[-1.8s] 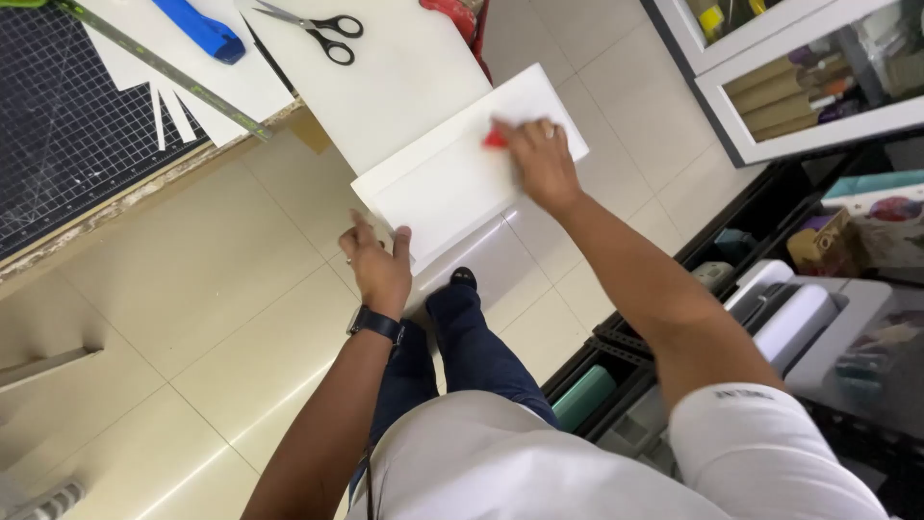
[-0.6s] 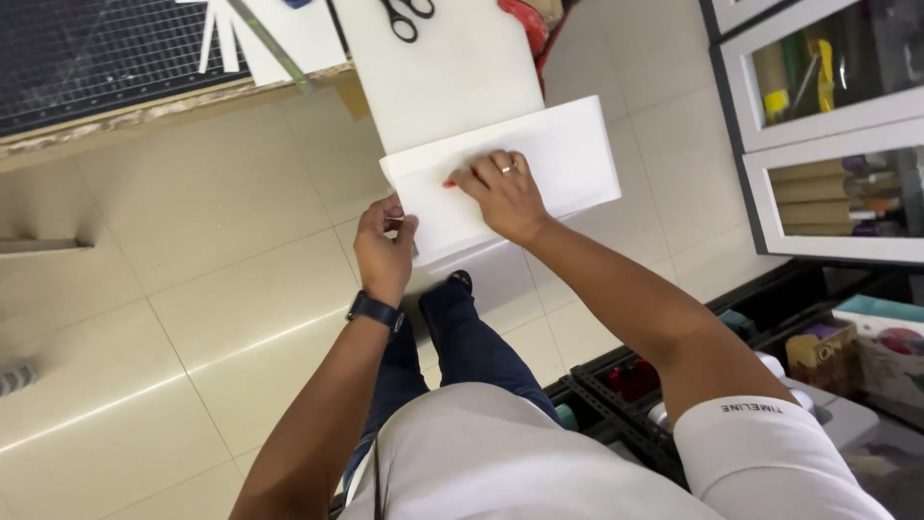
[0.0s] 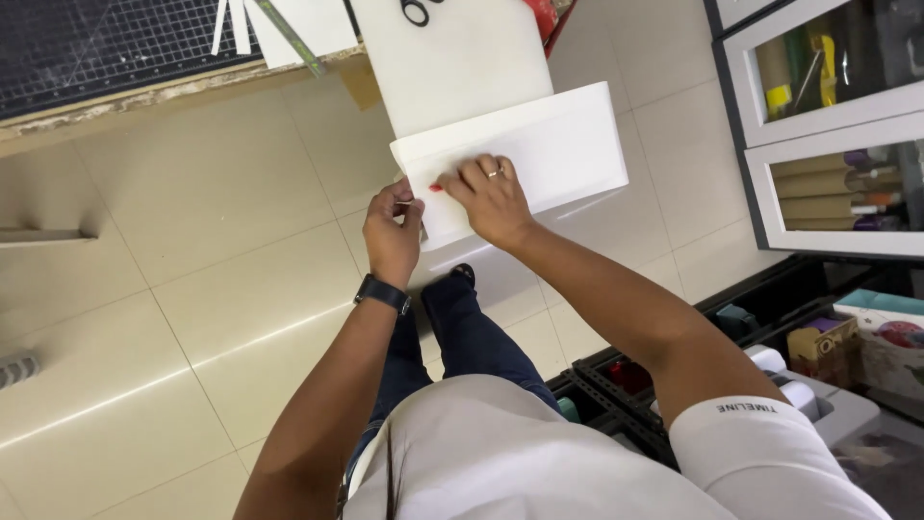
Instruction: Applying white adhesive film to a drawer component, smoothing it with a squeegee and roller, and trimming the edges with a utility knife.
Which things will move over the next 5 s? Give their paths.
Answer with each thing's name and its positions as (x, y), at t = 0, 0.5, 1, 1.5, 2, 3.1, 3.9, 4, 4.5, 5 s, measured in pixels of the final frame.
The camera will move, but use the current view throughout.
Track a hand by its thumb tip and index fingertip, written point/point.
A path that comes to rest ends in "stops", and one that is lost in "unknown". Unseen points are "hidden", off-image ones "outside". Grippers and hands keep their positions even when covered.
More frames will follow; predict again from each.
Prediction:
red plastic squeegee: (439, 186) (418, 159) (540, 128) (528, 119) (454, 203) (608, 174) (615, 167) (519, 182) (613, 185) (581, 194)
drawer box with white covering sheet: (511, 165) (510, 169) (507, 167) (511, 167) (522, 161) (523, 156) (528, 156) (531, 159) (522, 159) (458, 183)
left hand: (415, 203)/(408, 185) (413, 206)/(410, 192) (407, 209)/(407, 185) (406, 208)/(411, 178) (421, 205)/(411, 179) (478, 229)/(481, 190) (475, 230)/(473, 175) (478, 227)/(474, 177) (479, 238)/(479, 179) (560, 159)/(576, 148)
right hand: (455, 188)/(443, 181) (434, 163)/(421, 157) (557, 148)/(565, 131) (534, 147)/(554, 124) (451, 232)/(462, 209) (609, 193)/(633, 160) (613, 189)/(632, 158) (526, 213)/(528, 194) (601, 188)/(613, 166) (582, 206)/(583, 174)

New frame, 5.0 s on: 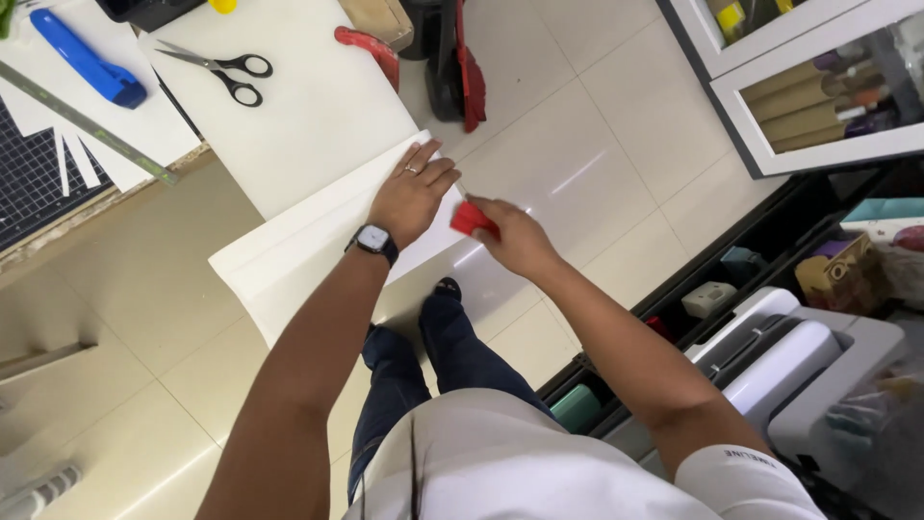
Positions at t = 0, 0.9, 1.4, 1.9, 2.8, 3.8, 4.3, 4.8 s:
red plastic squeegee: (471, 220) (444, 169) (449, 188) (468, 196) (462, 192) (480, 224) (454, 196) (342, 109)
left hand: (443, 188)/(457, 172) (426, 253)/(404, 202) (424, 253)/(404, 201) (426, 172)/(456, 168) (431, 155)/(441, 164) (432, 149)/(441, 133) (432, 243)/(427, 209) (427, 247)/(423, 213)
right hand: (474, 232)/(468, 199) (461, 171)/(437, 160) (464, 186)/(447, 183) (487, 191)/(461, 178) (491, 174)/(458, 173) (499, 201)/(474, 203) (473, 195)/(450, 187) (348, 112)/(316, 84)

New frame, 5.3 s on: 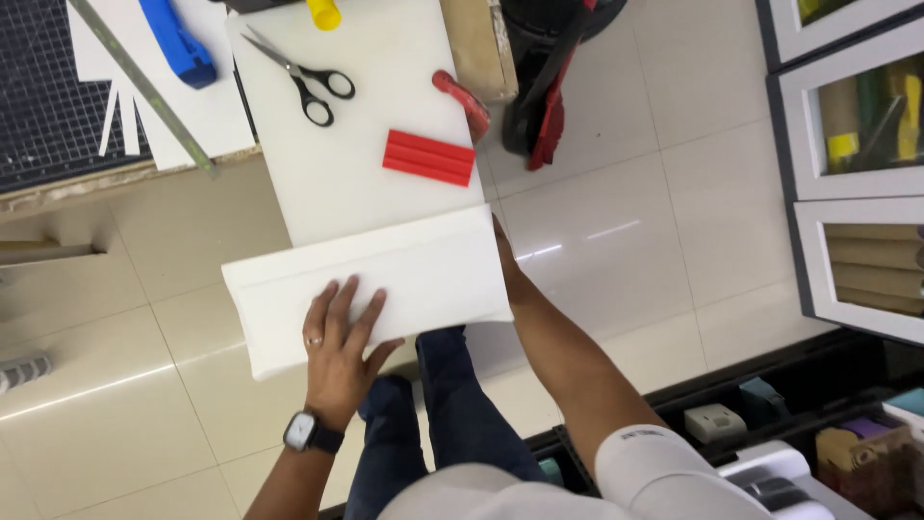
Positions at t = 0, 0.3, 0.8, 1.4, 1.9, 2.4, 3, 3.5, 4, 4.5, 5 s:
drawer box with white covering sheet: (372, 287) (371, 283) (405, 313) (413, 300) (402, 298) (395, 307) (422, 309) (381, 309) (364, 293) (371, 301) (368, 337)
small roller with yellow handle: (323, 12) (323, 12) (323, 12) (323, 12) (323, 12) (323, 12) (323, 12) outside outside outside (760, 95)
left hand: (400, 337)/(382, 296) (399, 327)/(382, 286) (345, 410)/(308, 338) (338, 338)/(336, 325) (337, 330)/(330, 322) (335, 334)/(324, 315) (431, 375)/(358, 299) (382, 347)/(407, 319) (371, 332)/(394, 302) (378, 336)/(399, 313) (350, 374)/(343, 313)
right hand: (497, 205)/(492, 211) (492, 198)/(481, 207) (519, 276)/(505, 284) (522, 244)/(495, 249) (492, 213)/(471, 225) (488, 222)/(489, 226) outside outside outside outside (743, 193)/(783, 120)

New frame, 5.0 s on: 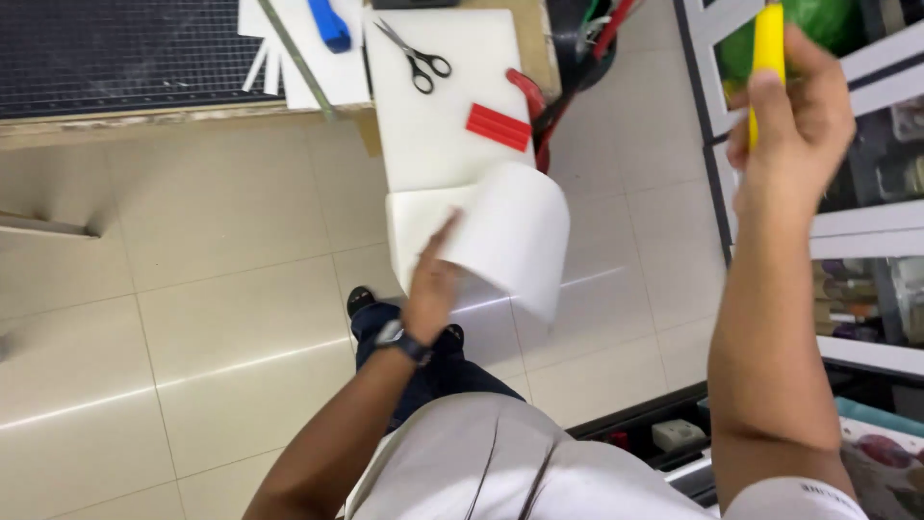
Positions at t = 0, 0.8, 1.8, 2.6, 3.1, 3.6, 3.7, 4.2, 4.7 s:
small roller with yellow handle: (770, 32) (586, 287) (505, 285) (426, 264) (416, 294) (409, 250) (413, 280) (438, 309) (448, 274)
left hand: (447, 273)/(456, 215) (437, 284)/(398, 262) (435, 276)/(399, 262) (431, 281)/(391, 250) (436, 282)/(407, 251) (435, 280)/(400, 254) (435, 283)/(403, 254) (425, 285)/(400, 264) (420, 280)/(408, 274)
right hand: (766, 73)/(784, 35) (598, 317)/(597, 294) (514, 318)/(513, 294) (434, 295)/(435, 272) (427, 330)/(427, 310) (414, 283)/(418, 258) (420, 314)/(421, 294) (454, 340)/(448, 317) (482, 277)/(462, 277)

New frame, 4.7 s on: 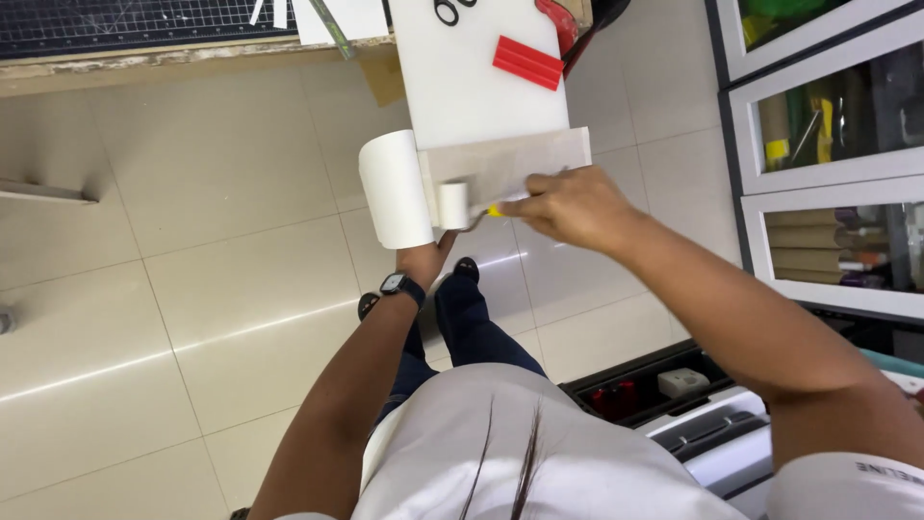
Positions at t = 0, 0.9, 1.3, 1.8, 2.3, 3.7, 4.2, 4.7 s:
small roller with yellow handle: (488, 211) (510, 212) (557, 199) (645, 160) (570, 153) (542, 168) (665, 122) outside
left hand: (453, 221)/(438, 217) (457, 225)/(424, 206) (478, 219)/(438, 190) (465, 215)/(426, 190) (458, 212)/(421, 185) (468, 218)/(435, 195) (469, 219)/(436, 197) (452, 233)/(422, 206)
right hand: (526, 212)/(505, 213) (555, 208)/(535, 210) (603, 195)/(584, 197) (693, 158)/(677, 157) (609, 147)/(590, 145) (593, 161)/(579, 163) (703, 140)/(693, 107) outside

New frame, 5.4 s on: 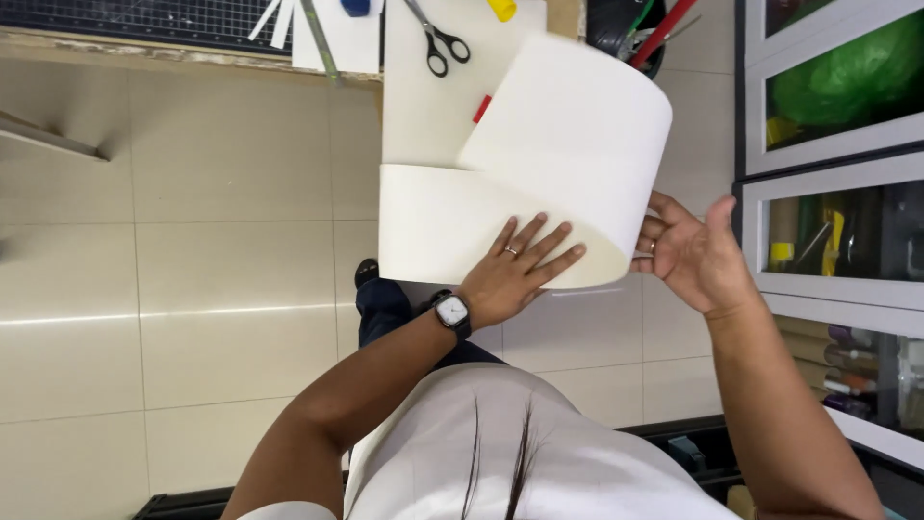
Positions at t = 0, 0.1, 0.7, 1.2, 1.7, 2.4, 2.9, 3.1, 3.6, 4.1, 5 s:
red plastic squeegee: (482, 108) (482, 108) (482, 108) (482, 108) (482, 108) (492, 125) (390, 119) (345, 216) (343, 190) (343, 210) (345, 248)
drawer box with white covering sheet: (494, 225) (493, 222) (511, 224) (508, 223) (495, 224) (448, 223) (422, 220) (415, 219) (411, 224) (412, 224) (422, 221)
left hand: (547, 284)/(581, 251) (560, 280)/(595, 254) (473, 240)/(467, 206) (384, 225)/(379, 217) (383, 232)/(378, 223) (378, 236)/(368, 204) (382, 254)/(367, 225) (379, 257)/(362, 227) (361, 253)/(361, 228) (352, 258)/(365, 238) (350, 246)/(362, 230)
right hand: (741, 198)/(628, 190) (736, 256)/(638, 197) (599, 254)/(605, 260) (581, 248)/(592, 254) (582, 358)/(579, 354) (488, 147)/(509, 110) (406, 142)/(410, 118) (366, 228)/(353, 206) (365, 196)/(372, 199) (365, 182)/(369, 183) (365, 244)/(371, 246)

